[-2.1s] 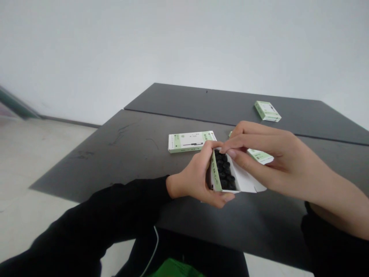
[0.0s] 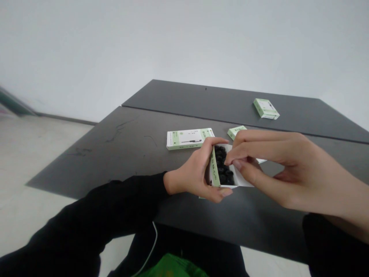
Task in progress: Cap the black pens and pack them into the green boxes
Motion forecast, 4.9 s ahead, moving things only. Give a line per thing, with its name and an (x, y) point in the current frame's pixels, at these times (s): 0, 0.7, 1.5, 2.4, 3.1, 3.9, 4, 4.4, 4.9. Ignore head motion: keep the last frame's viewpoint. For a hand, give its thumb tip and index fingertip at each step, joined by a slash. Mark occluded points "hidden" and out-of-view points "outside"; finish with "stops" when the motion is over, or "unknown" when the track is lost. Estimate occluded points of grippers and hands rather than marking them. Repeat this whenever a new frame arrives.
green and white pen box: (223, 167) (222, 167) (225, 164) (231, 158) (222, 158) (221, 152) (226, 152) (224, 163) (269, 119)
left hand: (227, 204)/(225, 143) (226, 203)/(226, 143) (237, 197)/(221, 132) (236, 178)/(225, 136) (237, 180)/(221, 130) (236, 173)/(218, 122) (235, 169)/(226, 129) (221, 147)/(219, 133) (210, 143)/(217, 129)
right hand: (236, 168)/(231, 177) (239, 173)/(235, 185) (254, 162)/(249, 142) (241, 171)/(226, 147) (220, 151)/(212, 129) (218, 155)/(210, 128) (223, 156)/(229, 123) (213, 179)/(230, 150) (259, 131)/(271, 113)

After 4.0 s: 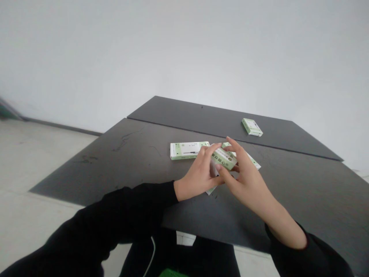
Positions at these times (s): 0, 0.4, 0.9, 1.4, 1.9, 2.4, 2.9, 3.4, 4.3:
green and white pen box: (223, 161) (219, 172) (251, 138) (252, 124) stops
green and white pen box: (247, 156) (247, 156) (247, 156) (247, 156) (247, 156) (233, 125) (226, 107) (219, 150) (222, 156)
left hand: (229, 176)/(222, 144) (217, 158)/(215, 146) (208, 154)/(214, 143) (193, 150)/(194, 141) (195, 143)/(196, 136) (220, 117)/(221, 121) (240, 112)/(237, 103) (231, 168)/(220, 142) (232, 180)/(220, 138)
right hand: (220, 165)/(224, 139) (210, 185)/(224, 161) (246, 146)/(255, 132) (246, 124)/(257, 123) (232, 142)/(243, 133) (225, 134)/(235, 121) (213, 133)/(228, 90) (221, 150)/(212, 140) (221, 146)/(215, 149)

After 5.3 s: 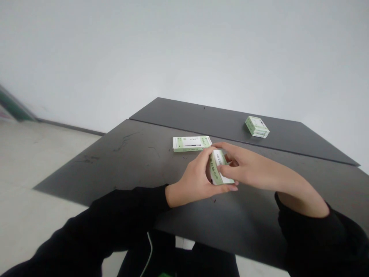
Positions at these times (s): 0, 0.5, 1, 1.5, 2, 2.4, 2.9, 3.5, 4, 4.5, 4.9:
green and white pen box: (221, 168) (224, 173) (224, 171) (224, 172) (216, 167) (215, 170) (210, 170) (208, 169) (212, 168) (209, 164) (209, 162)
left hand: (238, 190)/(221, 150) (240, 198)/(227, 152) (238, 196)/(223, 150) (238, 197)/(224, 153) (227, 193)/(215, 150) (224, 193)/(216, 148) (218, 190)/(216, 157) (221, 191)/(213, 151) (228, 185)/(213, 149) (224, 177)/(210, 145) (226, 183)/(208, 144)
right hand: (219, 168)/(210, 158) (218, 166)/(214, 167) (220, 164)/(209, 160) (225, 166)/(206, 152) (235, 163)/(211, 146) (228, 171)/(208, 153) (228, 166)/(223, 163) (221, 180)/(214, 180) (224, 161)/(219, 158) (220, 169)/(210, 161) (227, 173)/(223, 182)

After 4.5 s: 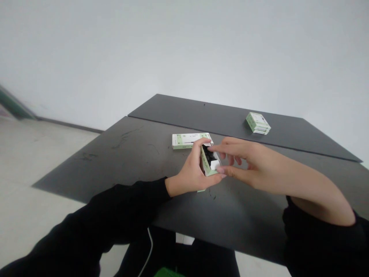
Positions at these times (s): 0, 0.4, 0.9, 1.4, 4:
green and white pen box: (209, 161) (209, 159) (214, 167) (218, 174) (215, 174)
left hand: (224, 175)/(210, 142) (226, 180)/(208, 140) (224, 189)/(215, 143) (227, 203)/(215, 146) (219, 206)/(216, 156)
right hand: (220, 167)/(210, 158) (227, 170)/(223, 179) (228, 160)/(217, 154) (211, 152)/(212, 150) unknown

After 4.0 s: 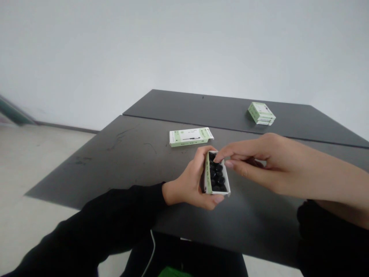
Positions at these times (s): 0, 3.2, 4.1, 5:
green and white pen box: (216, 174) (219, 182) (195, 180) (194, 171)
black pen with clear barrel: hidden hidden (223, 169) (263, 138)
left hand: (222, 209)/(217, 153) (215, 211)/(236, 163) (213, 181)/(220, 184) (209, 171)/(224, 161)

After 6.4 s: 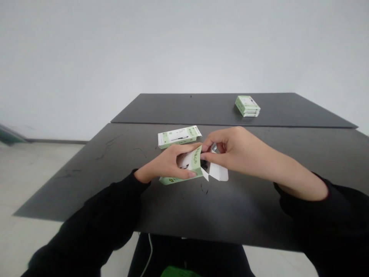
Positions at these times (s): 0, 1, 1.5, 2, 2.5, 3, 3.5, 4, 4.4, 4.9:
green and white pen box: (186, 165) (186, 154) (182, 147) (179, 149) (181, 151) (182, 153) (181, 151) (179, 149) (181, 150) (183, 153)
pair of black pens: hidden (215, 145) (229, 142) (225, 151) (226, 154) (226, 154) (226, 154) (226, 154) (226, 154) hidden
pair of black pens: hidden hidden hidden hidden hidden (196, 148) (205, 143) (224, 145) (224, 146) hidden
left hand: (196, 178)/(207, 148) (193, 167)/(197, 133) (185, 159)/(187, 130) (182, 163)/(187, 133) (186, 166)/(190, 135) (188, 166)/(192, 138) (186, 163)/(191, 136) (183, 160)/(186, 134) (184, 162)/(188, 135) (187, 167)/(193, 137)
right hand: (203, 155)/(203, 157) (231, 143)/(227, 137) (246, 132)/(242, 132) (238, 145)/(236, 143) (210, 135)/(206, 134) (195, 149)/(190, 151) (218, 141)/(218, 141) (243, 139)/(240, 137) (240, 145)/(238, 142) (196, 147)/(194, 147)

